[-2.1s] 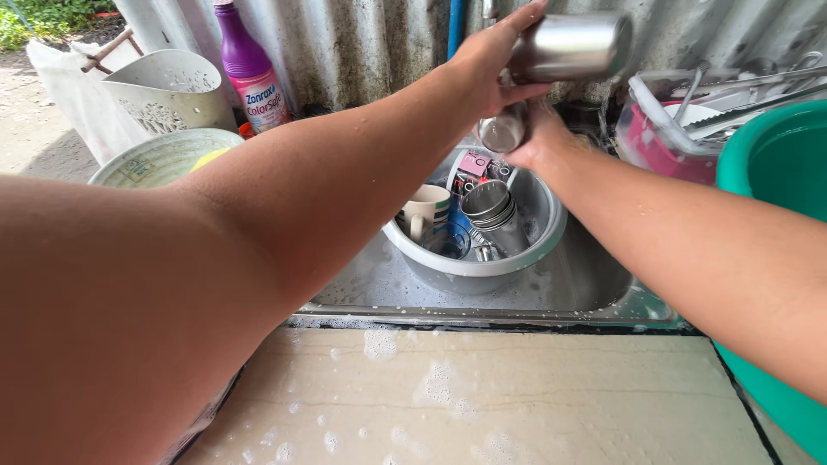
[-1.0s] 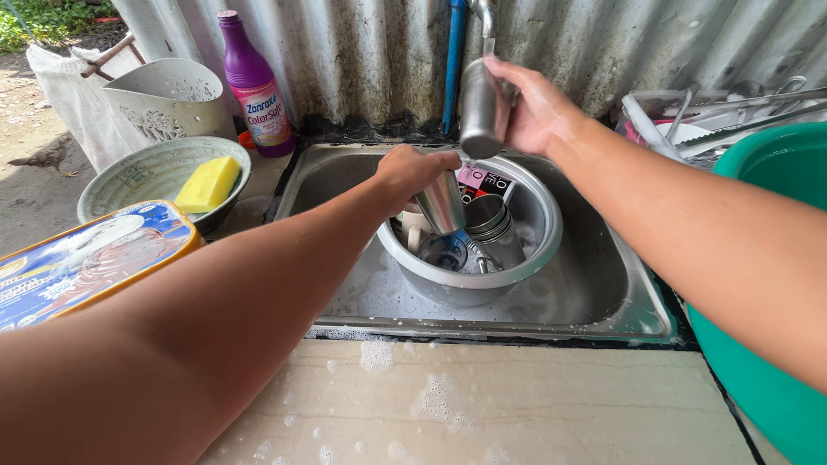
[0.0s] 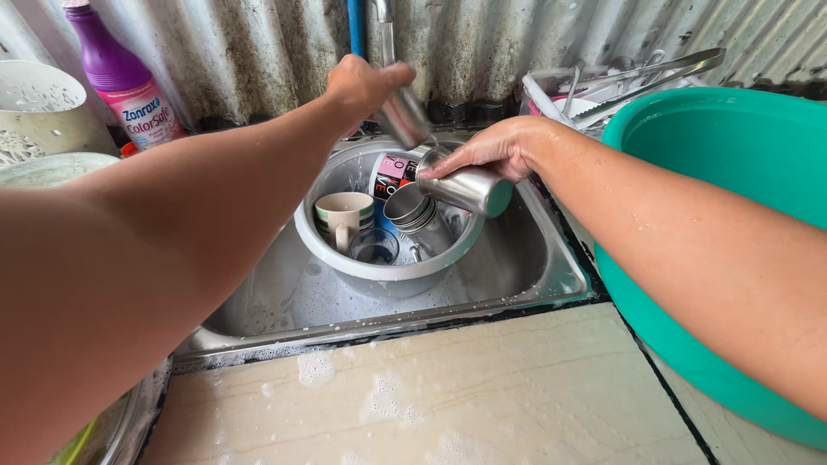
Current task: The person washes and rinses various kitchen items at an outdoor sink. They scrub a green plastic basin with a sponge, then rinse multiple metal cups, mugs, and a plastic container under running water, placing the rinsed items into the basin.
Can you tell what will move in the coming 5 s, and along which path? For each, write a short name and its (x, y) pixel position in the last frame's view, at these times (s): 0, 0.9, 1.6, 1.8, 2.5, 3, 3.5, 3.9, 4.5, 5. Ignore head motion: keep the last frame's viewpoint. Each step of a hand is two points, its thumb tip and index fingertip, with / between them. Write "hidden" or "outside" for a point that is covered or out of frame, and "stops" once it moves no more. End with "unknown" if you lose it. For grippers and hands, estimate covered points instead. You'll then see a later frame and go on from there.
steel tumbler: (404, 116) (483, 147) hidden hidden hidden hidden hidden hidden hidden hidden
steel tumbler: (467, 185) (537, 144) (688, 205) (687, 213) stops
steel tumbler: (412, 212) (412, 212) (409, 215) (409, 216) (398, 124) (396, 117) (457, 32) (417, 103) (424, 193) (414, 124)
steel tumbler: hidden hidden hidden hidden (418, 192) (430, 219) (421, 185) (412, 152) (396, 91) (474, 163)
left hand: (407, 74)/(386, 91) (491, 95)/(503, 119) (587, 133)/(577, 126) (433, 179)/(419, 166) (425, 108)/(401, 101) (412, 104)/(402, 96) (418, 8)/(436, 29) (406, 70)/(414, 118) (430, 151)/(419, 161) (424, 89)/(398, 95)
right hand: (423, 171)/(433, 187) (515, 154)/(548, 103) (646, 235)/(639, 178) (592, 144)/(584, 100) (391, 180)/(416, 163) (431, 211)/(430, 204) (407, 110)/(405, 104) (397, 87)/(390, 94) (382, 54)/(360, 116) (431, 122)/(437, 182)

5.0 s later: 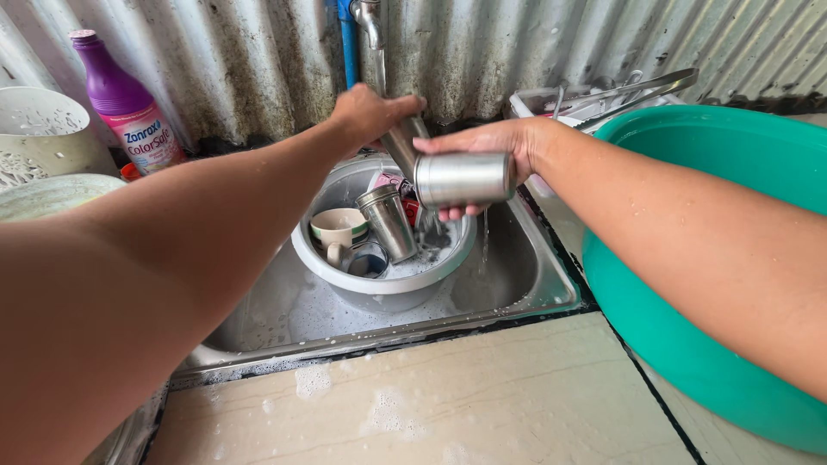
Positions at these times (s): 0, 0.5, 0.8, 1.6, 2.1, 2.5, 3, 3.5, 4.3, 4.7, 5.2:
steel tumbler: (406, 142) (390, 138) (444, 95) (384, 193) (399, 137) (405, 180) hidden hidden hidden hidden hidden
steel tumbler: (464, 180) (441, 211) (415, 179) (395, 111) (489, 145) (432, 141) outside (694, 231) (656, 205) stops
steel tumbler: (389, 222) (389, 222) (389, 222) (389, 222) (389, 222) (389, 222) (389, 222) (389, 222) (361, 147) (367, 116) (428, 104)
steel tumbler: hidden hidden hidden hidden hidden hidden hidden hidden (387, 224) (397, 232) (397, 196)
left hand: (416, 109)/(391, 114) (406, 102)/(379, 114) (415, 55)/(418, 79) (400, 161)/(391, 155) (395, 95)/(376, 116) (396, 135)/(429, 160) (687, 72)/(681, 92) (611, 172)/(599, 167) (381, 138)/(375, 129) (382, 75)/(379, 83) (408, 67)/(398, 88)
right hand: (421, 141)/(429, 198) (415, 204)/(420, 199) (400, 185)/(411, 148) (368, 84)/(377, 120) (459, 149)/(480, 127) (419, 145)/(431, 92) (699, 135)/(718, 43) (611, 258)/(624, 169) (383, 212)/(387, 187) (389, 211)/(390, 214) (407, 173)/(408, 170)

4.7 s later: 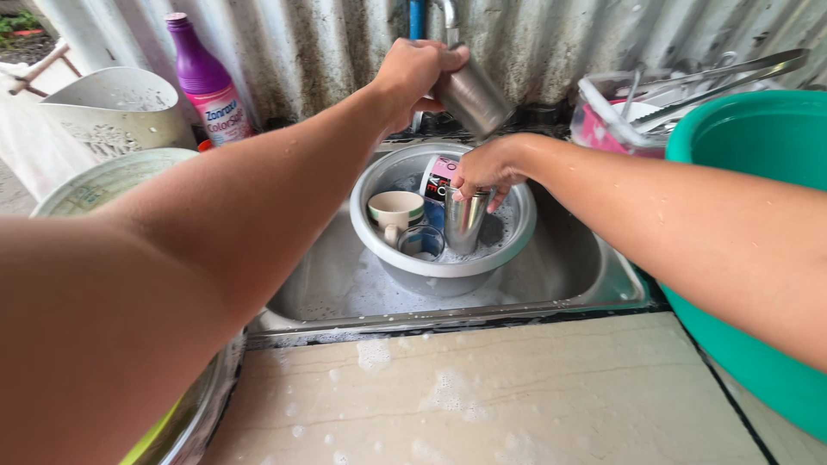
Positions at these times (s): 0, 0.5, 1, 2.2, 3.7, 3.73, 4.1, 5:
steel tumbler: (472, 94) (531, 83) (465, 117) (447, 136) (469, 118) (469, 118) (477, 110) (440, 197)
steel tumbler: (464, 217) (468, 181) (507, 164) hidden (485, 189) (484, 189) (473, 183) (468, 103)
left hand: (469, 54)/(463, 63) (497, 46)/(480, 69) (480, 94)/(434, 65) (449, 103)/(457, 158) (480, 100)/(447, 70) (481, 116)/(449, 82) (479, 73)/(448, 73) (464, 164)/(439, 163)
right hand: (457, 196)/(458, 199) (479, 158)/(480, 154) (504, 123)/(514, 134) (447, 114)/(451, 118) (468, 185)/(468, 174) (468, 186)/(468, 171) (460, 189)/(471, 152) (448, 68)/(444, 110)

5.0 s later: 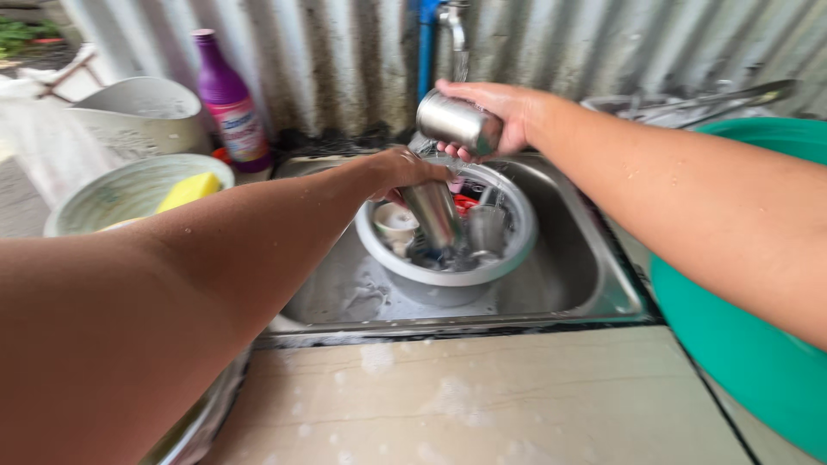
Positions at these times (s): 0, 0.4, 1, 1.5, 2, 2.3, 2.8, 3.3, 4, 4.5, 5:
steel tumbler: (432, 211) (461, 166) (513, 164) hidden hidden hidden hidden hidden hidden hidden hidden
steel tumbler: (459, 123) (527, 165) (549, 120) (764, 219) (756, 236) (751, 246) stops
steel tumbler: (486, 229) (486, 229) (486, 229) (475, 229) (467, 230) (464, 230) (456, 160) (471, 100) (447, 125) (492, 83) (438, 217)
small steel mug with handle: hidden hidden hidden hidden hidden hidden (455, 257) (465, 254) (456, 186) (449, 151) (442, 115)
left hand: (455, 180)/(431, 179) (466, 130)/(450, 139) (517, 112)/(538, 129) (709, 167)/(702, 158) (548, 159)/(541, 142) (464, 229)/(452, 200) (471, 143)/(453, 126) (437, 90)/(458, 110) (474, 83)/(439, 69) (453, 78)/(467, 96) (459, 182)/(441, 195)
right hand: (441, 90)/(436, 129) (507, 171)/(525, 150) (520, 135)/(560, 67) (725, 222)/(774, 153) (607, 160)/(596, 110) (488, 216)/(489, 217) (461, 273)/(453, 247) (453, 253)/(458, 231) (463, 158)/(461, 167) (462, 121)/(434, 128) (449, 86)/(424, 111)

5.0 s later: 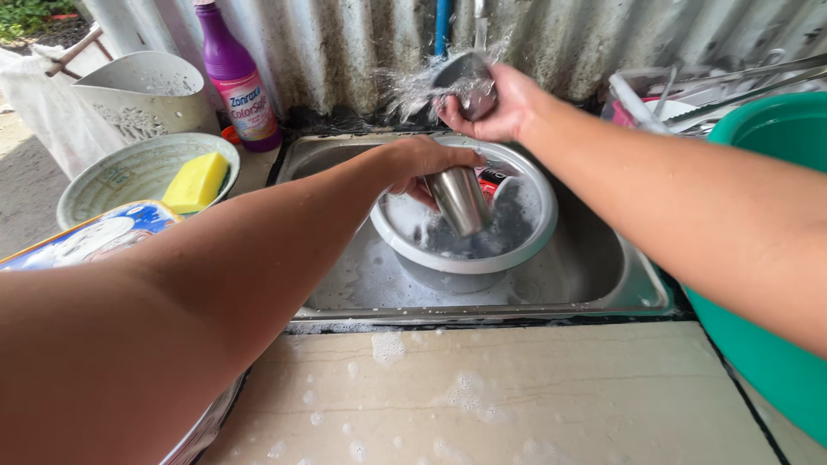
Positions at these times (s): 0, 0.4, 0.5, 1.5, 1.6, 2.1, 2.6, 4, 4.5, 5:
steel tumbler: (813, 237) (813, 237) (813, 237) (813, 237) (813, 237) (813, 237) (818, 231) (803, 175) stops
steel tumbler: (459, 199) (476, 155) (476, 145) outside outside outside (785, 220) stops
small steel mug with handle: (465, 88) (517, 86) (536, 95) outside outside outside outside outside stops
LOVE print ceramic mug: (492, 185) (492, 185) (492, 185) (492, 185) (492, 185) (492, 185) (492, 185) (492, 185) (483, 189) (463, 159)
left hand: (483, 161)/(462, 175) (495, 135)/(466, 105) (496, 126)/(470, 105) outside outside outside/(798, 290) outside/(804, 181) (670, 105)/(674, 96) (474, 131)/(477, 145) (466, 101)/(466, 143)
right hand: (474, 55)/(446, 84) (490, 78)/(499, 62) (504, 89)/(516, 73) outside outside outside (791, 290)/(804, 194) (770, 186)/(807, 164) (498, 178)/(494, 188) (468, 136)/(473, 137)

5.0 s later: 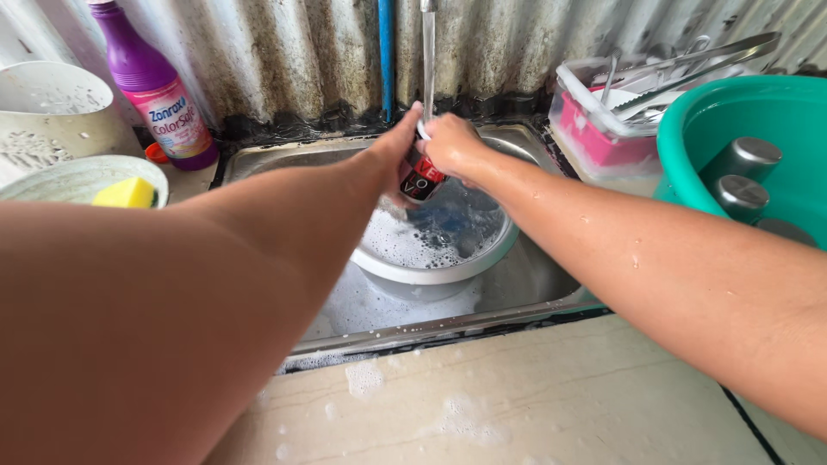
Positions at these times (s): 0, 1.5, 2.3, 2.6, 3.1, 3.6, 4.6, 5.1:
LOVE print ceramic mug: (421, 172) (434, 139) (476, 135) outside outside (792, 195) stops
cream striped ceramic mug: hidden hidden hidden hidden hidden hidden (410, 145) (431, 121)
left hand: (418, 111)/(422, 152) (397, 91)/(427, 114) (421, 135)/(441, 139) (628, 61)/(627, 28) (797, 217)/(809, 216) (504, 105)/(498, 106) (447, 123)/(410, 115) (401, 105)/(445, 111)
right hand: (424, 145)/(429, 146) (457, 136)/(415, 158) (453, 123)/(470, 74) (744, 57)/(747, 13) outside (672, 52)/(695, 15) (460, 129)/(440, 154) (427, 90)/(438, 57)

